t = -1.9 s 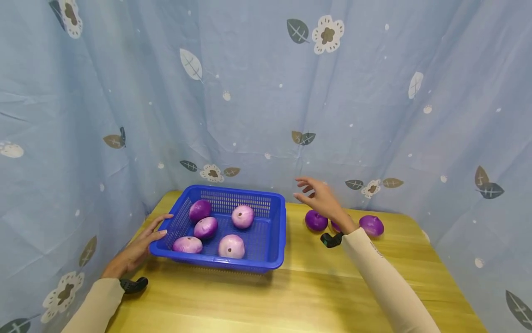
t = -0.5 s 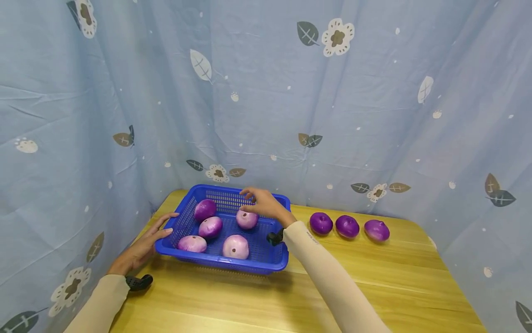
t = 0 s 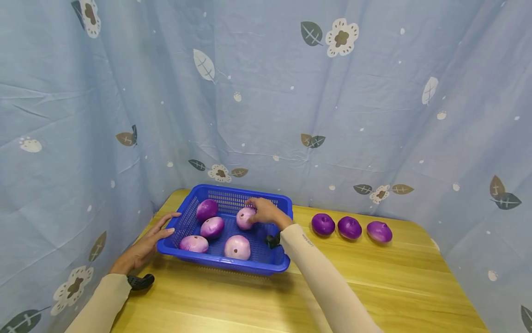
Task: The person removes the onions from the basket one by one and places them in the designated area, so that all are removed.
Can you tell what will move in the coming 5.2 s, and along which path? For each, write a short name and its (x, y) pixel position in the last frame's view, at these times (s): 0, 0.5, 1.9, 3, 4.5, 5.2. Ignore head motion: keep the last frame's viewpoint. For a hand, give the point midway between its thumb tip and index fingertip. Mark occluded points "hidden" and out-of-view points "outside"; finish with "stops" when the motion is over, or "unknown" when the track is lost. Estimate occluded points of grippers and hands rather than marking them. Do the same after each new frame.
purple onion: (246, 218) (239, 220) (238, 222) (258, 205) (309, 216) (323, 233)
right hand: (244, 213) (237, 219) (232, 223) (252, 206) (305, 216) (319, 233)

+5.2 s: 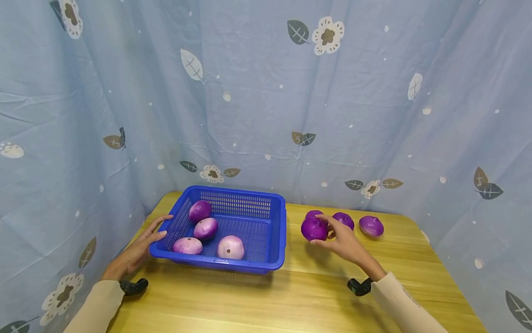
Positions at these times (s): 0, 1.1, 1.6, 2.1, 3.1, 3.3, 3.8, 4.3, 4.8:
purple onion: (314, 229) (318, 243) stops
light purple onion: (230, 248) (230, 248) (230, 248) (230, 248) (230, 248) (230, 248) (230, 248) (229, 248) (229, 235)
right hand: (312, 229) (316, 243) (316, 243) (316, 226) (251, 202) (240, 202) (225, 219) (222, 246) (223, 237)

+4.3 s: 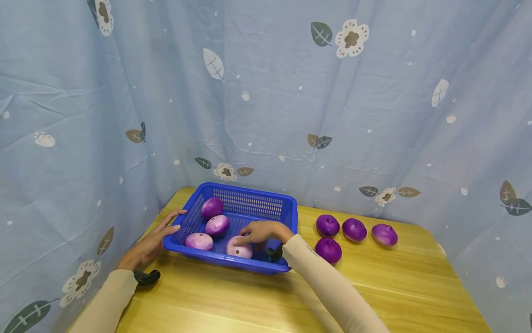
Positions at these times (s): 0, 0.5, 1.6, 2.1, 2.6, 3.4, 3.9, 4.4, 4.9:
light purple onion: (239, 247) (240, 233) (238, 228) (245, 217) (258, 210) (288, 208) (311, 212) (330, 219) (346, 226)
right hand: (233, 244) (235, 235) (232, 229) (238, 217) (252, 210) (284, 208) (308, 212) (328, 218) (344, 226)

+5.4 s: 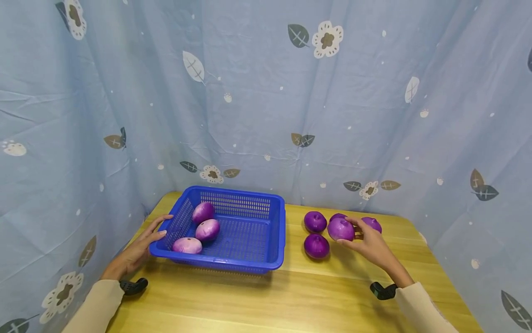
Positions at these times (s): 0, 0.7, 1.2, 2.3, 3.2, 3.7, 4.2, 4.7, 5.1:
light purple onion: (341, 230) (346, 241) (346, 248) stops
right hand: (340, 231) (345, 242) (345, 248) (346, 233) (296, 202) (263, 197) (236, 205) (222, 214) (215, 221)

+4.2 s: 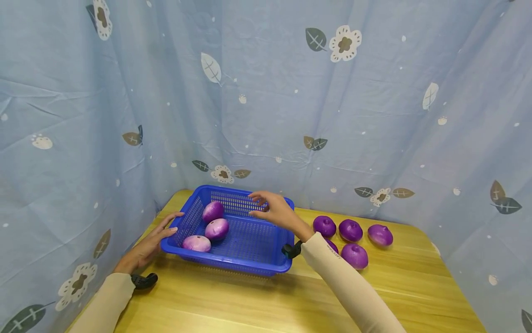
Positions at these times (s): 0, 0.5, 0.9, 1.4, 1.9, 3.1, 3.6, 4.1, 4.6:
purple onion: (217, 229) (217, 229) (217, 229) (217, 229) (218, 231) (217, 234) (225, 228) (229, 229) (233, 230)
right hand: (246, 206) (232, 214) (225, 220) (220, 226) (220, 232) (212, 235) (219, 230) (224, 231) (227, 233)

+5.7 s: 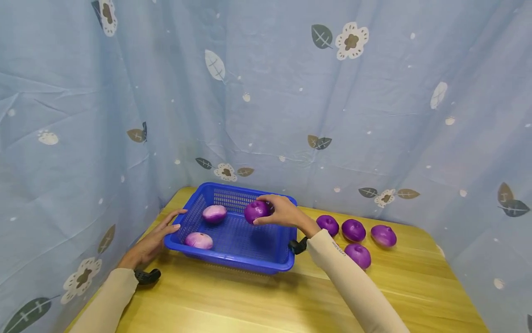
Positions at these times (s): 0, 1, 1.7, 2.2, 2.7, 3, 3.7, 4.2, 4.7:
purple onion: (257, 212) (302, 210) (339, 218) (360, 225) (377, 235) (383, 240) (390, 255) (391, 260) (392, 261)
right hand: (252, 212) (298, 211) (336, 217) (359, 225) (375, 234) (382, 239) (390, 252) (391, 258) (392, 258)

